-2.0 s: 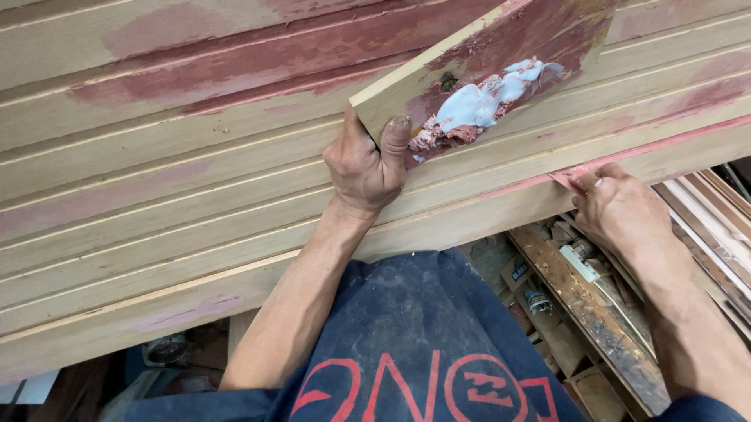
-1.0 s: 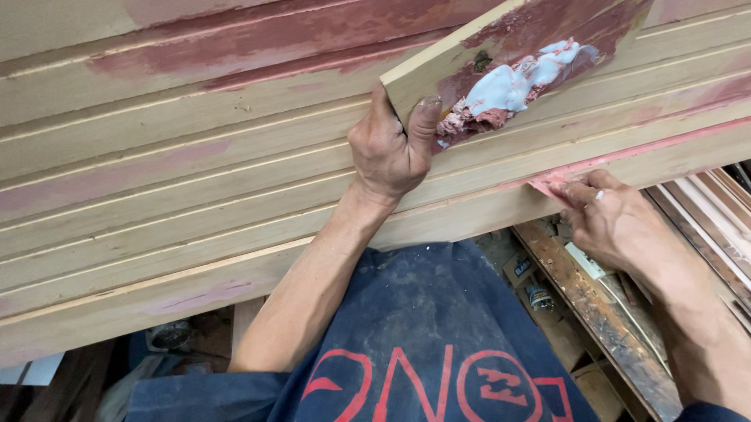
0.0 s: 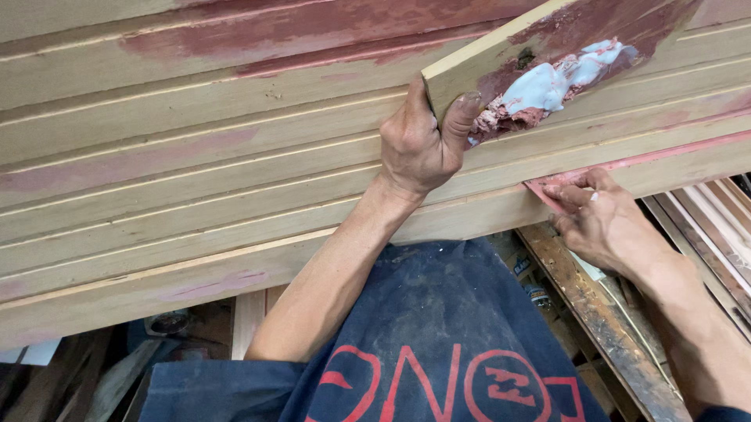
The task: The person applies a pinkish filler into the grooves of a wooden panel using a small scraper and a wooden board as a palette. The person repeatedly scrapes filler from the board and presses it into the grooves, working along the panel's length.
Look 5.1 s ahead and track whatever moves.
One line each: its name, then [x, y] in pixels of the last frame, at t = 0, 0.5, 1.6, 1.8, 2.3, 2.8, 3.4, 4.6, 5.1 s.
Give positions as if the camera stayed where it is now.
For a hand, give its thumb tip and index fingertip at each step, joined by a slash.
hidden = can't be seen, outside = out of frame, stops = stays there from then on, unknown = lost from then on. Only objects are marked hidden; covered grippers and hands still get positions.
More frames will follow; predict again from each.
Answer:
wooden palette board with pink and white filler: [561, 56] [559, 57] [561, 63] [564, 77] [562, 88] [555, 88] [532, 72] [637, 174] [620, 193]
small pink-stained scraper: [546, 191] [551, 195] [580, 222] [567, 224] [497, 239] [483, 245] [576, 196] [661, 235] [605, 234]
left hand: [475, 107]/[440, 67] [476, 101]/[440, 70] [476, 101]/[447, 71] [477, 106]/[449, 71] [477, 115]/[451, 80] [472, 121]/[449, 89] [465, 112]/[436, 96] [600, 195]/[562, 198] [586, 223]/[554, 196]
right hand: [563, 216]/[554, 194] [571, 228]/[563, 199] [610, 232]/[607, 182] [584, 230]/[598, 178] [516, 241]/[534, 194] [497, 255]/[486, 207] [577, 199]/[574, 178] [652, 250]/[671, 237] [611, 249]/[604, 236]

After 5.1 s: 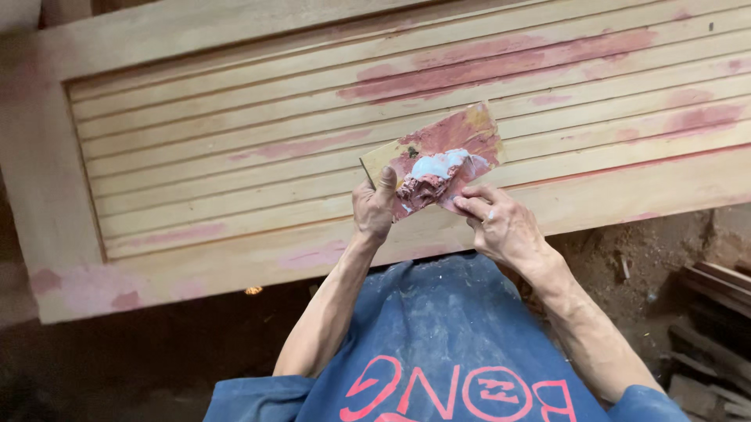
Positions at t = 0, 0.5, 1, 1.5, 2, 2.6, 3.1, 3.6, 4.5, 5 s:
wooden palette board with pink and white filler: [434, 157] [347, 161] [340, 150] [321, 131] [307, 117] stops
small pink-stained scraper: [458, 199] [357, 184] [360, 182] [400, 188] [475, 221] [477, 215] [530, 230] [512, 225] [457, 224] [482, 230]
left hand: [390, 170]/[401, 173] [294, 170]/[318, 178] [294, 156]/[312, 162] [270, 151]/[289, 155] [257, 137]/[274, 139] [264, 139]/[275, 139] stops
right hand: [474, 214]/[457, 201] [361, 208]/[359, 188] [370, 202]/[362, 188] [403, 204]/[393, 181] [477, 243]/[483, 221] [481, 233]/[484, 214] [537, 234]/[551, 230] [518, 241]/[525, 226] [462, 244]/[463, 224] [486, 236]/[494, 236]

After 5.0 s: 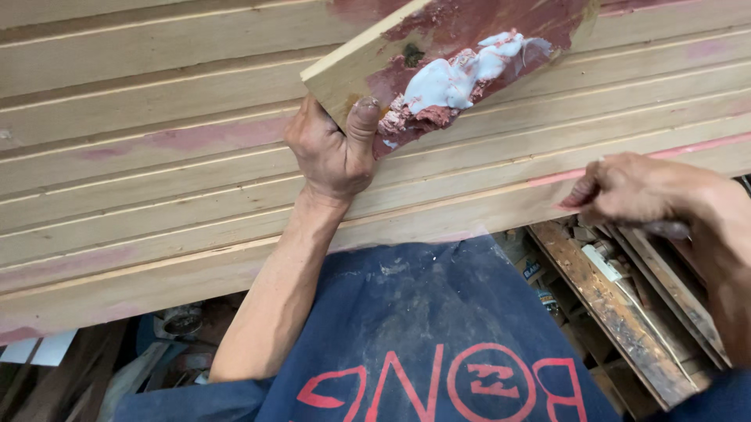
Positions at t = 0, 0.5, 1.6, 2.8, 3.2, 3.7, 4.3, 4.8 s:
wooden palette board with pink and white filler: [452, 54] [448, 51] [467, 59] [454, 71] [455, 54] [465, 46] [476, 52] [473, 59]
small pink-stained scraper: [576, 204] [586, 206] [518, 177] [530, 213] [531, 196] [567, 197] [549, 205] [561, 227]
left hand: [375, 104]/[354, 83] [370, 100]/[352, 79] [388, 96]/[369, 76] [386, 97]/[363, 75] [389, 90]/[359, 63] [390, 96]/[361, 69] stops
right hand: [590, 218]/[585, 211] [600, 227]/[585, 198] [513, 200]/[519, 163] [535, 231]/[535, 207] [533, 218]/[536, 194] [573, 216]/[574, 197] [550, 225]/[553, 194] [561, 219]/[571, 207]

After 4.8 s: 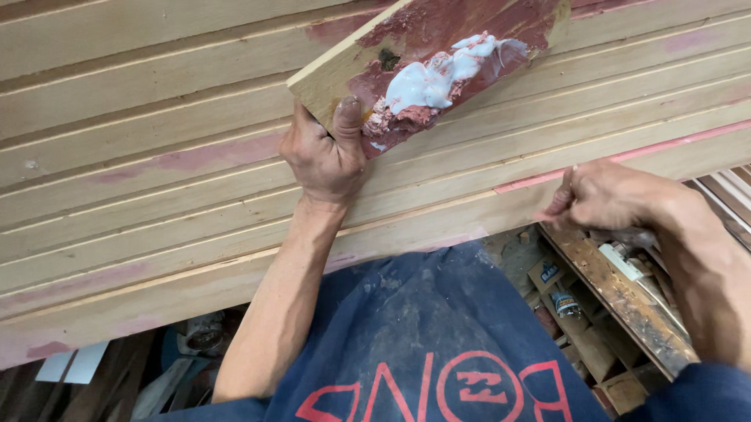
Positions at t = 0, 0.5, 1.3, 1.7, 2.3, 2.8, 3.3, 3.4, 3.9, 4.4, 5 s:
wooden palette board with pink and white filler: [432, 59] [422, 52] [430, 48] [445, 57] [442, 46] [438, 46] [439, 41] [445, 38] [444, 42] [453, 44] [457, 50]
small pink-stained scraper: [554, 217] [504, 194] [536, 219] [548, 222] [591, 213] [547, 189] [584, 203] [583, 188] [555, 183] [595, 179] [619, 194]
left hand: [357, 103]/[329, 79] [352, 99]/[325, 78] [355, 99]/[331, 77] [366, 96]/[345, 79] [360, 93]/[335, 72] [361, 93]/[334, 71] [367, 94]/[337, 73] [369, 92]/[337, 72] [368, 92]/[336, 69] [372, 93]/[346, 73] [376, 94]/[349, 76]
right hand: [553, 209]/[562, 197] [505, 217]/[509, 193] [572, 227]/[521, 184] [564, 226]/[526, 192] [586, 225]/[576, 190] [541, 218]/[552, 189] [603, 214]/[607, 202] [585, 206]/[579, 192] [567, 204]/[562, 182] [603, 205]/[601, 172] [651, 209]/[628, 183]

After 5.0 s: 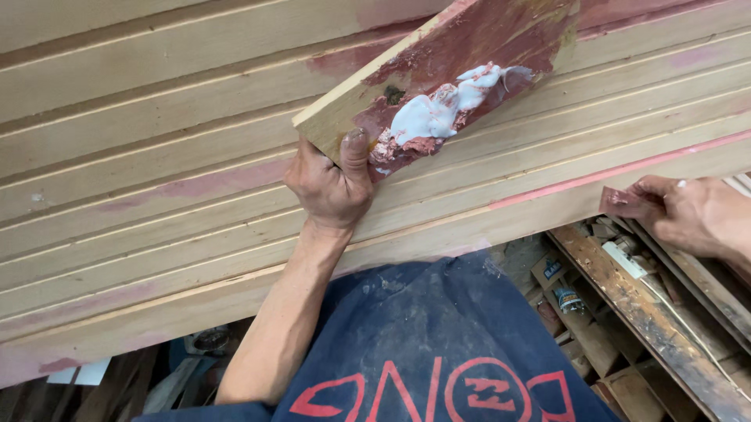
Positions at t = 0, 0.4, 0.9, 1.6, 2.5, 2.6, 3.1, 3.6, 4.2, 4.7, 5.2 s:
wooden palette board with pink and white filler: [440, 84] [435, 77] [436, 78] [434, 82] [426, 82] [424, 81] [428, 78] [412, 58] [413, 58] [418, 59] [420, 65]
small pink-stained scraper: [622, 204] [568, 219] [493, 237] [621, 188] [473, 122] [468, 119] [478, 155] [610, 173] [580, 175] [610, 177] [574, 192]
left hand: [360, 132]/[335, 111] [360, 127]/[337, 108] [357, 132]/[334, 110] [355, 133]/[333, 109] [355, 113]/[338, 94] [355, 113]/[338, 94] [352, 113]/[336, 95] [333, 108]/[312, 88] [337, 107]/[328, 101] [344, 107]/[324, 94] [343, 112]/[321, 92]
right hand: [655, 220]/[631, 192] [584, 223]/[598, 174] [510, 236]/[528, 190] [611, 203]/[625, 177] [484, 154]/[480, 130] [478, 150]/[472, 126] [489, 169]/[481, 149] [628, 202]/[629, 175] [599, 194]/[605, 178] [628, 194]/[617, 182] [585, 198]/[594, 154]

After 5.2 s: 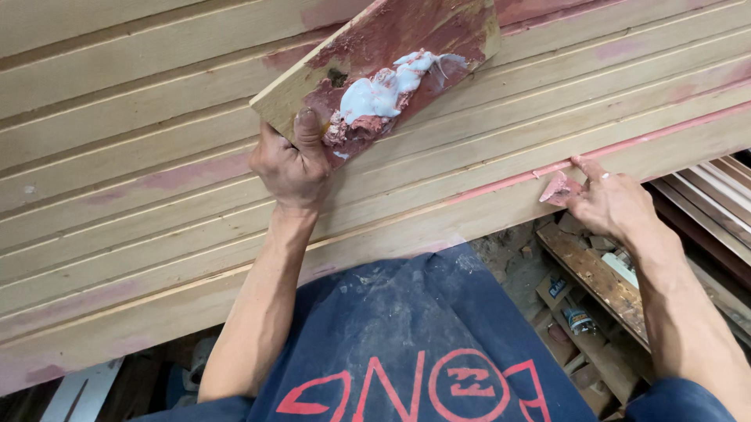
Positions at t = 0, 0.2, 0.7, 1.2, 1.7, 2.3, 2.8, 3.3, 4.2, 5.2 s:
wooden palette board with pink and white filler: [378, 70] [381, 76] [381, 87] [377, 88] [369, 58] [332, 73] [296, 86] [279, 75] stops
small pink-stained scraper: [561, 190] [552, 183] [495, 205] [403, 239] [402, 134] [399, 137] [319, 152] [425, 164] [459, 159] [479, 158]
left hand: [309, 115]/[294, 102] [313, 125]/[304, 113] [317, 132]/[313, 120] [322, 133]/[316, 118] [297, 117]/[337, 123] [275, 122]/[298, 138] [244, 141]/[259, 149] [233, 152]/[239, 163] [232, 150]/[225, 148] [235, 159]/[233, 159]
right hand: [572, 195]/[576, 151] [567, 189]/[576, 153] [509, 201]/[517, 176] [411, 250]/[403, 236] [409, 161]/[404, 123] [414, 163]/[405, 137] [334, 172]/[318, 157] [437, 184]/[431, 155] [469, 155]/[467, 140] [489, 164]/[493, 151]

